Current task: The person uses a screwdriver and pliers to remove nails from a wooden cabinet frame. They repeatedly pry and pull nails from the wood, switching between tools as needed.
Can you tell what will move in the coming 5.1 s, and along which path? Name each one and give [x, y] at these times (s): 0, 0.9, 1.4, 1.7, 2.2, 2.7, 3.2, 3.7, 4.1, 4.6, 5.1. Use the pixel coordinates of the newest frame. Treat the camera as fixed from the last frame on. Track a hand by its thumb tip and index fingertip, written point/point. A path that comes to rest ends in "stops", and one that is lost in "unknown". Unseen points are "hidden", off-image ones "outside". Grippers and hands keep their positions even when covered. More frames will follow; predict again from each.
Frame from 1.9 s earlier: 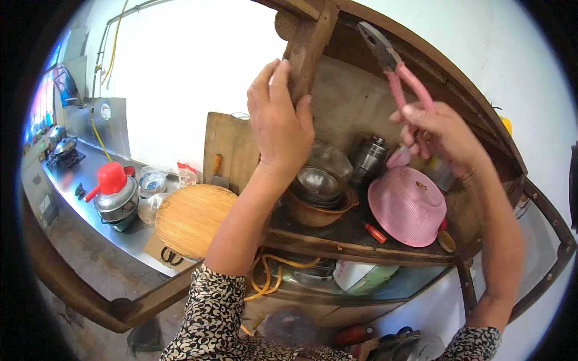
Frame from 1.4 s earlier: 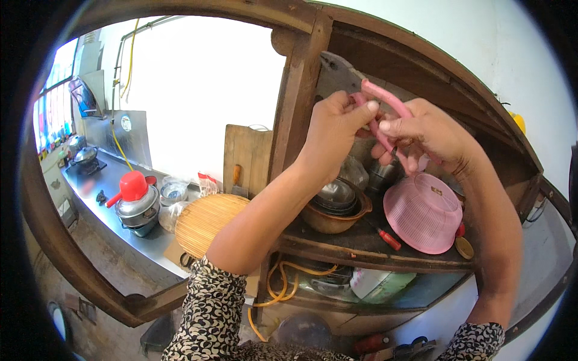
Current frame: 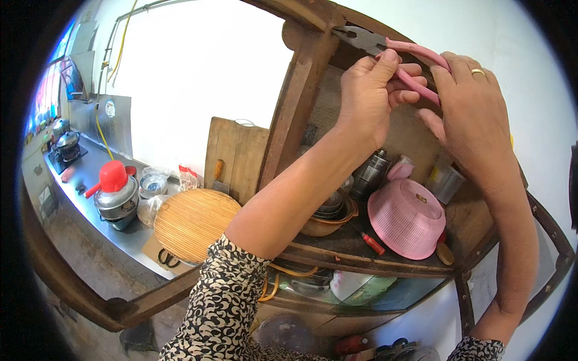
pink-handled pliers: [390, 49] [391, 41] [390, 41] [389, 39] [391, 45] [386, 58] [384, 94] [385, 87] [392, 64] [392, 54] [394, 40]
left hand: [388, 50]/[402, 60] [387, 39]/[407, 51] [385, 40]/[404, 48] [386, 38]/[402, 47] [326, 83]/[309, 52] [313, 93]/[290, 62] [317, 93]/[294, 62] [311, 93]/[286, 65] [347, 105]/[338, 75] [383, 51]/[403, 61] [383, 38]/[406, 44]
right hand: [432, 104]/[441, 75] [441, 66]/[438, 37] [429, 64]/[423, 23] [433, 59]/[420, 18] [443, 73]/[428, 35] [414, 105]/[408, 88] [406, 140]/[384, 128] [390, 126]/[377, 127] [415, 102]/[413, 84] [430, 74]/[437, 40] [441, 59]/[439, 21]

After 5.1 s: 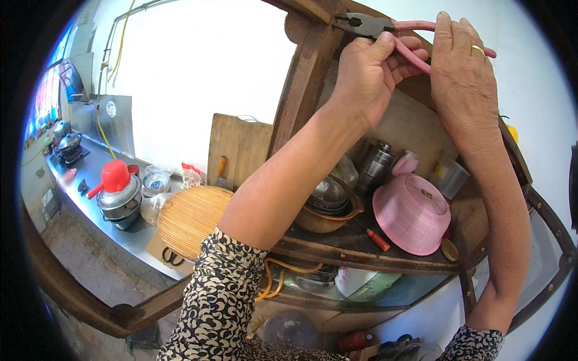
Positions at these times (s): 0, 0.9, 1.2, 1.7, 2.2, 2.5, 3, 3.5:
pink-handled pliers: [397, 32] [390, 28] [390, 32] [392, 40] [423, 88] [434, 89] [389, 72] [393, 47]
left hand: [387, 30]/[410, 36] [381, 27]/[405, 30] [382, 31]/[405, 36] [307, 90]/[286, 61] [311, 93]/[287, 64] [309, 91]/[288, 63] [390, 83]/[388, 83] [403, 44]/[420, 54]
right hand: [447, 52]/[444, 12] [441, 51]/[449, 30] [440, 55]/[449, 38] [440, 72]/[445, 57] [444, 131]/[446, 128] [441, 124]/[431, 137] [399, 112]/[398, 128] [438, 75]/[443, 51]

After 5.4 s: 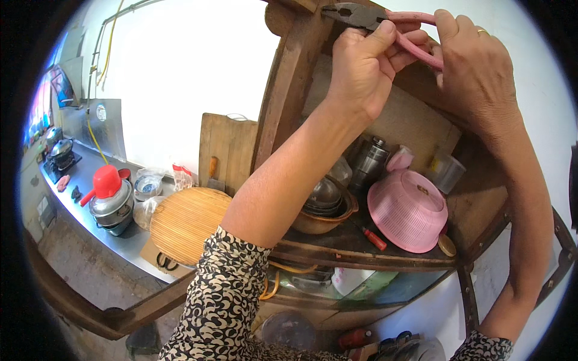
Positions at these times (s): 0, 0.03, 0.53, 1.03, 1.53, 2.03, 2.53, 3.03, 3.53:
pink-handled pliers: [388, 21] [387, 21] [384, 29] [387, 40] [383, 105] [347, 202] [324, 155] [336, 62] [344, 58]
wooden cabinet door frame: [275, 113] [275, 113] [275, 113] [282, 116] [289, 119] [289, 134] [284, 134] [282, 126] [281, 126]
left hand: [386, 18]/[409, 18] [387, 18]/[409, 18] [327, 77]/[316, 47] [302, 89]/[279, 53] [307, 88]/[285, 54] [315, 57]/[327, 25] [290, 102]/[277, 55] [285, 108]/[274, 71] [283, 109]/[278, 73]
right hand: [439, 43]/[442, 20] [440, 43]/[442, 20] [437, 58]/[438, 36] [413, 91]/[418, 89] [382, 144]/[361, 155] [345, 232]/[323, 233] [319, 192]/[315, 172] [334, 86]/[316, 101] [333, 85]/[322, 93]

